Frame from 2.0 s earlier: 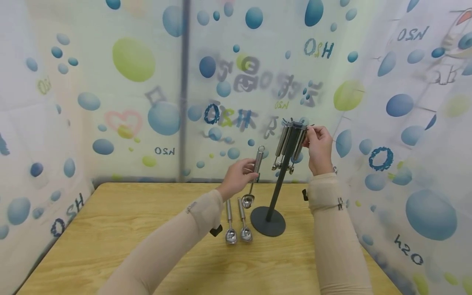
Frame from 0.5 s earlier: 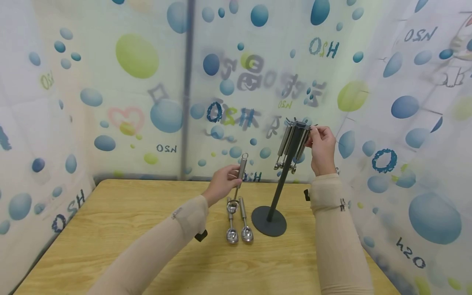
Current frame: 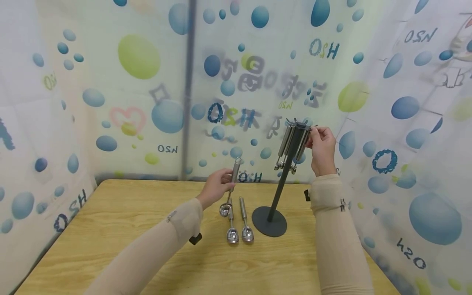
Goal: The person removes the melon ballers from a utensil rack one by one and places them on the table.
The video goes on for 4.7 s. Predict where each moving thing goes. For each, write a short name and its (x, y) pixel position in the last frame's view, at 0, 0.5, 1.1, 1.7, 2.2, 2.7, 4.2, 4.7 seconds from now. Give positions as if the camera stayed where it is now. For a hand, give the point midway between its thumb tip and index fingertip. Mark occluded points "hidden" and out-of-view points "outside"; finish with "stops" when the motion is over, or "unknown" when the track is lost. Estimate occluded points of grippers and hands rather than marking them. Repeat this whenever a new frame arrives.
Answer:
large steel melon baller scoop: (232, 187) (227, 197) (222, 207) (218, 214) (214, 217) (214, 216) (217, 218) (223, 220)
left hand: (231, 178) (227, 184) (221, 190) (217, 195) (215, 198) (215, 199) (214, 211) (213, 203)

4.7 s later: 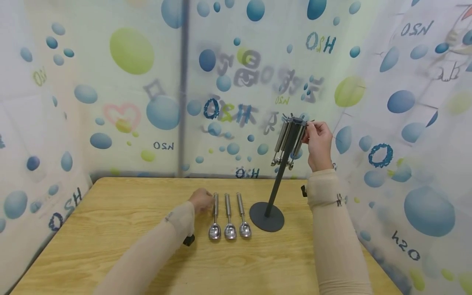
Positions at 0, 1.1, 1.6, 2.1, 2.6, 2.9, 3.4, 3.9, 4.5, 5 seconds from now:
left hand: (210, 200) (231, 175) (243, 165) (258, 155) (268, 146) (272, 144) (277, 141) (280, 142) (278, 139) (277, 137)

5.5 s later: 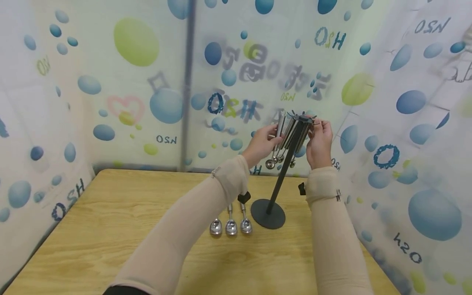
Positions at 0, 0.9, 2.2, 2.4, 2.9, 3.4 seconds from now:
small steel melon baller: (277, 140) (270, 143) (258, 146) (253, 146) (241, 148) (230, 153)
left hand: (279, 131) (270, 136) (260, 139) (255, 141) (242, 143) (232, 149)

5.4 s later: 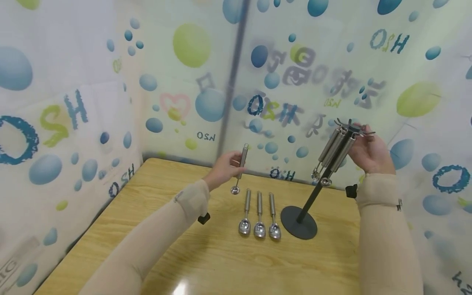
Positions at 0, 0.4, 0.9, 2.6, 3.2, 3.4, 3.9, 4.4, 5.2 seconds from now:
small steel melon baller: (241, 169) (238, 175) (232, 178) (229, 200) (230, 206) (230, 207) (232, 210) (233, 211) (253, 206)
left hand: (243, 165) (240, 168) (239, 172) (237, 190) (235, 196) (234, 198) (234, 202) (234, 206) (239, 188)

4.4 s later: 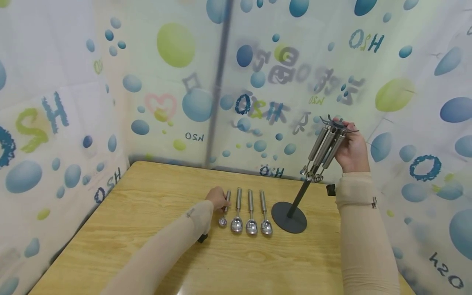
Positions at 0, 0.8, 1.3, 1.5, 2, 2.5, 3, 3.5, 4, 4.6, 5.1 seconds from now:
small steel melon baller: (226, 208) (243, 225) stops
small steel melon baller: (329, 157) (329, 157) (329, 157) (329, 157) (329, 157) (330, 155) (332, 157) (335, 159) (337, 158) (326, 157) (303, 156)
left hand: (225, 205) (230, 187) (260, 171) (281, 166) (325, 163) (326, 154) (334, 151) (338, 153) (341, 153) (331, 152) (308, 150)

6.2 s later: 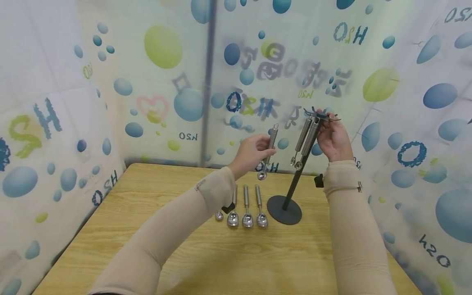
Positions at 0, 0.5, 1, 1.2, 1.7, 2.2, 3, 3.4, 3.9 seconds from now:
small steel melon baller: (270, 152) (262, 153) (252, 154) (248, 156) (240, 159) (236, 162) (229, 165) (225, 167) (221, 171)
left hand: (272, 147) (264, 150) (254, 150) (249, 151) (241, 152) (237, 155) (229, 160) (225, 160) (220, 163)

